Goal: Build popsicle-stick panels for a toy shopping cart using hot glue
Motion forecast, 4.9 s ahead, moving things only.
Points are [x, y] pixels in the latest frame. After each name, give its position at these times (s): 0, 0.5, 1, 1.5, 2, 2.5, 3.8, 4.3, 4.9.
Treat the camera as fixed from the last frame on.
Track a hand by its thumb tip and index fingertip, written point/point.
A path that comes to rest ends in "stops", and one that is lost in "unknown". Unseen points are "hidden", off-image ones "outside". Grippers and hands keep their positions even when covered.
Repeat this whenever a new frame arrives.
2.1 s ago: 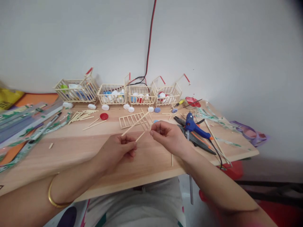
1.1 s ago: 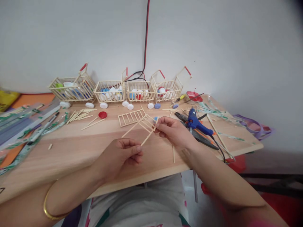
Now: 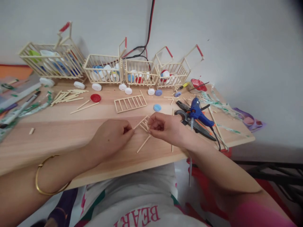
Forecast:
partly built wooden stick ladder panel: [144, 127] [142, 129] [142, 128] [142, 127] [143, 126] [142, 127] [147, 130] [151, 128] [150, 127]
short wooden stick: [146, 125] [142, 128] [141, 131] [141, 131] [141, 132] [141, 132] [144, 133] hidden hidden
left hand: [133, 131]/[132, 136] [133, 131]/[131, 135] [134, 131]/[131, 137] [135, 133]/[132, 139] [144, 148]/[132, 137] [143, 147]/[132, 138] [136, 141]/[132, 135] [145, 142]/[143, 142] [144, 139]/[143, 139]
right hand: [150, 132]/[150, 127] [146, 133]/[147, 133] [145, 134]/[145, 136] [146, 135]/[146, 137] [146, 134]/[146, 137] [147, 134]/[145, 137] [155, 143]/[153, 144] [145, 156]/[142, 150] [146, 153]/[143, 147]

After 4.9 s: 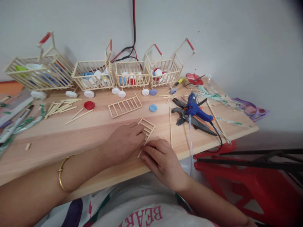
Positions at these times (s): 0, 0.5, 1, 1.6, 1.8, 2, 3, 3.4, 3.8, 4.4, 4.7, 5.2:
partly built wooden stick ladder panel: [147, 130] [146, 129] [146, 130] [142, 132] stops
left hand: [141, 143]/[140, 142] [141, 144]/[140, 143] [137, 136]/[139, 135] [124, 139]/[123, 144] [125, 139]/[123, 144] [125, 139]/[123, 145] [126, 139]/[122, 146] [137, 150]/[121, 146] [137, 151]/[122, 145] [128, 144]/[117, 139] [116, 135]/[109, 136] [117, 135]/[119, 139]
right hand: [144, 157]/[140, 151] [144, 156]/[140, 151] [144, 156]/[140, 149] [148, 151]/[144, 148] [148, 151]/[144, 147] [148, 150]/[143, 147] [147, 150]/[143, 147] [147, 150]/[143, 147] [147, 150]/[143, 148] [152, 148]/[146, 147] stops

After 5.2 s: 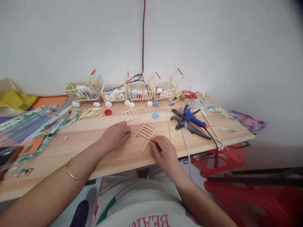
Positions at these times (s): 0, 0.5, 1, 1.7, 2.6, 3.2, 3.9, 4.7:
left hand: [128, 133]/[128, 137] [126, 127]/[125, 130] [120, 130]/[124, 132] [117, 134]/[122, 135] [120, 136]/[120, 140] [123, 125]/[125, 126] [128, 132]/[125, 131] [145, 148]/[139, 138]
right hand: [154, 144]/[150, 143] [154, 144]/[150, 143] [154, 144]/[150, 143] [152, 144]/[150, 143] [152, 144]/[149, 143] [151, 145]/[149, 143] [153, 145]/[151, 143] [149, 140]/[138, 131]

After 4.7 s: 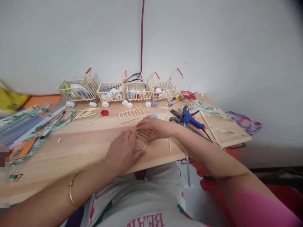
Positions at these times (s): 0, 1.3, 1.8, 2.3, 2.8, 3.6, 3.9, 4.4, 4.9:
left hand: [143, 150]/[137, 140] [142, 149]/[137, 140] [142, 149]/[137, 140] [144, 153]/[134, 140] [141, 152]/[135, 141] [141, 151]/[135, 142] [140, 152]/[135, 142] [138, 149]/[135, 138] [135, 145]/[133, 136]

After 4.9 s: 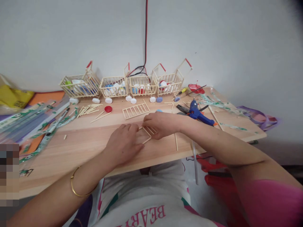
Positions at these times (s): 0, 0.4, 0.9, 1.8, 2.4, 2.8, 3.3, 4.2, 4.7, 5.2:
partly built wooden stick ladder panel: [148, 132] [148, 130] [146, 128] [143, 125] [147, 112] [156, 109] [149, 98] [122, 78] [125, 84] [141, 110]
short wooden stick: [147, 132] [146, 130] [145, 130] [141, 127] [144, 114] [151, 112] [143, 105] [124, 87] [125, 89] [136, 113]
left hand: [140, 142]/[137, 133] [138, 140]/[138, 131] [140, 142]/[138, 132] [134, 138]/[133, 131] [136, 128]/[131, 124] [142, 126]/[134, 121] [145, 124]/[139, 116] [118, 112]/[133, 103] [112, 115]/[131, 110] [130, 126]/[127, 112]
right hand: [154, 136]/[147, 131] [153, 133]/[146, 127] [151, 132]/[144, 126] [150, 130]/[142, 117] [160, 127]/[162, 126] [148, 127]/[144, 121] [142, 117]/[140, 110] [138, 128]/[138, 139] [186, 60]/[183, 69] [194, 114]/[190, 112]

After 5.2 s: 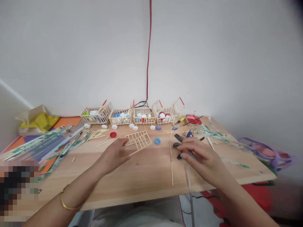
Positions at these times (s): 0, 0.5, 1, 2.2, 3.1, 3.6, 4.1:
partly built wooden stick ladder panel: [141, 141] [144, 148] [144, 149] [144, 149] [141, 150] stops
short wooden stick: [136, 143] [141, 150] [141, 150] [141, 150] [139, 152] stops
left hand: [130, 155]/[129, 140] [133, 158]/[135, 146] [133, 160]/[133, 150] [134, 160]/[129, 152] [131, 163]/[129, 150] [111, 155]/[105, 164] unknown
right hand: [183, 154]/[179, 151] [171, 181]/[167, 177] [159, 185]/[155, 181] [157, 153]/[155, 152] [157, 160]/[156, 162] [139, 190]/[138, 193] [136, 192]/[136, 193]

